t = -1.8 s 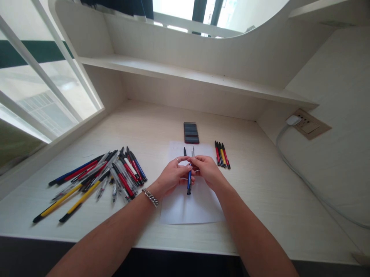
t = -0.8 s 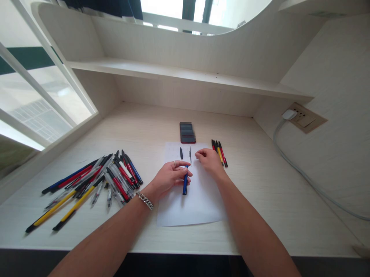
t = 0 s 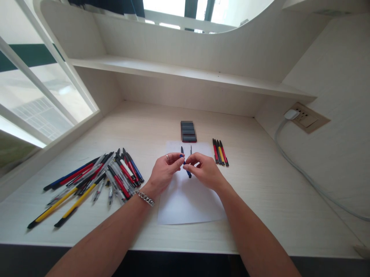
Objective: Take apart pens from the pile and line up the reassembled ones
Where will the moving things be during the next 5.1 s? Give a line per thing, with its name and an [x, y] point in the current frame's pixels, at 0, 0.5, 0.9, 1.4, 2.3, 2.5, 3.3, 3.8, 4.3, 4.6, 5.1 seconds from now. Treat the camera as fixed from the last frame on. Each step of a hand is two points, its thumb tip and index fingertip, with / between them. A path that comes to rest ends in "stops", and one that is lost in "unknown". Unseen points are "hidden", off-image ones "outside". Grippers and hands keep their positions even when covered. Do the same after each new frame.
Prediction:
blue pen barrel: [187, 169] [203, 157] [201, 158] [202, 158] [200, 153] [195, 154] [185, 158] [188, 156] [191, 158] [191, 159] [184, 155]
left hand: [185, 159]/[184, 156] [188, 162]/[187, 158] [189, 163]/[187, 160] [184, 148]/[187, 157] [189, 157]/[189, 160] [191, 155]/[192, 156] [189, 154]/[192, 157] [191, 159]/[194, 159] [192, 161]/[196, 158] [192, 161]/[196, 158] [187, 153]/[189, 151]
right hand: [186, 166]/[186, 165] [202, 154]/[204, 153] [201, 155]/[200, 157] [210, 151]/[207, 152] [203, 155]/[204, 159] [196, 155]/[195, 158] [196, 155]/[194, 155] [199, 150]/[198, 149] [198, 155]/[196, 153] [195, 158]/[193, 155] [191, 156]/[195, 157]

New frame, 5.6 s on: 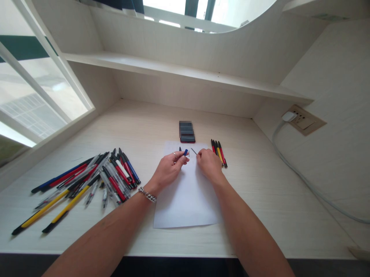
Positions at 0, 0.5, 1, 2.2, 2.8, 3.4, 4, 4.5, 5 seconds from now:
blue pen barrel: [184, 154] [187, 154] [190, 158] [184, 156] [181, 156] [182, 158] [181, 159] [179, 159] [167, 148]
thin ink refill: [195, 152] [202, 144] [218, 147] [197, 148] [197, 149] [202, 152] [200, 160] [196, 166] [173, 157]
left hand: [187, 156]/[190, 154] [188, 158]/[191, 156] [191, 162]/[194, 160] [186, 159]/[189, 157] [183, 158]/[186, 156] [183, 160]/[186, 157] [182, 161]/[186, 158] [182, 162]/[185, 159] [169, 152]/[170, 148]
right hand: [200, 155]/[199, 156] [202, 149]/[199, 147] [201, 148]/[201, 147] [190, 153]/[191, 153] [197, 152]/[196, 151] [209, 147]/[205, 147] [208, 149]/[203, 150] [197, 156]/[194, 152] [183, 152]/[185, 153]

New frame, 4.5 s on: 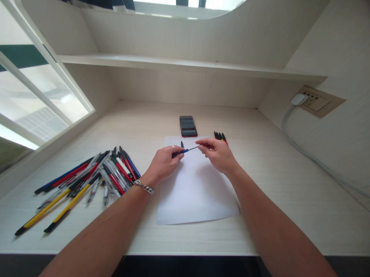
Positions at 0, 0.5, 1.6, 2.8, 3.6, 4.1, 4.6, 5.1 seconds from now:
blue pen barrel: [180, 152] [166, 142] [174, 154] [176, 154] [181, 158] stops
black pen tip section: [182, 145] [182, 145] [204, 142] [199, 145] [193, 153] [193, 155] [197, 153] [193, 156]
thin ink refill: [194, 148] [178, 134] [190, 147] [189, 150] hidden hidden hidden hidden
left hand: [183, 154]/[187, 152] [169, 145]/[170, 141] [177, 155]/[180, 152] [178, 156]/[182, 154] [181, 159]/[185, 163] [180, 160]/[184, 157] stops
right hand: [199, 146]/[195, 143] [185, 146]/[187, 147] [208, 138]/[211, 136] [202, 142]/[207, 141] [197, 154]/[199, 150] [195, 150]/[198, 163] [195, 157]/[193, 155] [192, 154]/[193, 161]

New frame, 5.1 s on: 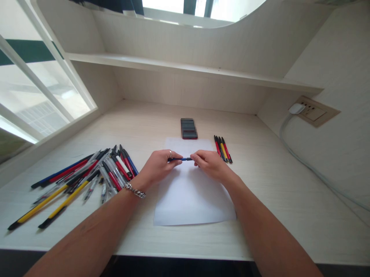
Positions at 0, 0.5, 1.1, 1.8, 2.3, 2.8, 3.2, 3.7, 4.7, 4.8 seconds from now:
blue pen barrel: [181, 159] [181, 160] [182, 159] [183, 158] [181, 159] [182, 160] [182, 154] [185, 157] [231, 141] [232, 141]
black pen tip section: [193, 158] [195, 158] [197, 157] [196, 156] [198, 155] [199, 155] [201, 154] [204, 156] [211, 159] [212, 159]
left hand: [181, 162]/[184, 159] [181, 162]/[183, 159] [182, 161]/[184, 161] [182, 160]/[184, 161] [181, 162]/[183, 158] [181, 162]/[183, 159] [178, 157]/[178, 152] [186, 161]/[183, 153] [182, 165]/[183, 164] [182, 165]/[183, 164]
right hand: [192, 156]/[193, 164] [193, 158]/[193, 165] [194, 160]/[191, 160] [192, 159]/[190, 159] [193, 159]/[193, 165] [193, 160]/[192, 167] [199, 156]/[196, 158] [191, 162]/[187, 160] [245, 131]/[227, 146] [245, 130]/[227, 145]

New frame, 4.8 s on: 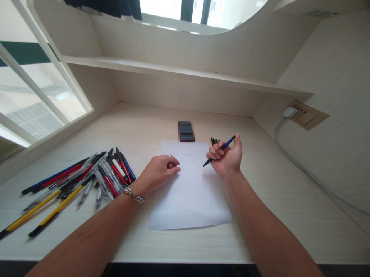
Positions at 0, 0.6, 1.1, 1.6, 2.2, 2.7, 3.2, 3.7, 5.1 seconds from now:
blue pen barrel: [227, 143] [228, 145] [224, 141] [215, 139] [213, 140] [214, 140] [221, 140] [219, 140] [195, 159]
black pen tip section: [208, 162] [211, 161] [201, 144] [197, 145] [197, 145] [198, 145] [201, 143] [201, 157] [181, 156]
left hand: [179, 168]/[180, 166] [178, 169]/[180, 166] [178, 170]/[180, 167] [178, 170]/[180, 168] [178, 171]/[181, 169] [178, 171]/[180, 169] [178, 171]/[180, 169] [179, 171]/[181, 169] [179, 156]/[178, 154]
right hand: [240, 133]/[223, 148] [226, 131]/[218, 142] [202, 140]/[206, 142] [197, 145]/[197, 146] [198, 146]/[197, 149] [199, 146]/[198, 149] [207, 133]/[201, 143] [212, 131]/[207, 138] [204, 160]/[200, 160]

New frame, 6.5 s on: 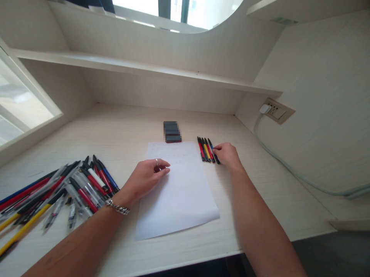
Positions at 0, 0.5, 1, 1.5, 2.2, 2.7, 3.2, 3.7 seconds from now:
blue pen with black grip: [29, 186] [29, 186] [29, 186] [29, 186] [29, 186] [11, 196] outside [93, 158]
left hand: [168, 169]/[170, 167] [169, 168]/[170, 167] [167, 169]/[170, 168] [148, 159]/[151, 160] [26, 187]/[25, 190] [26, 191]/[31, 191] [4, 195]/[7, 196] [102, 155]/[99, 150]
right hand: [214, 150]/[213, 150] [212, 150]/[211, 149] [208, 143]/[206, 143] [174, 167]/[172, 170] stops

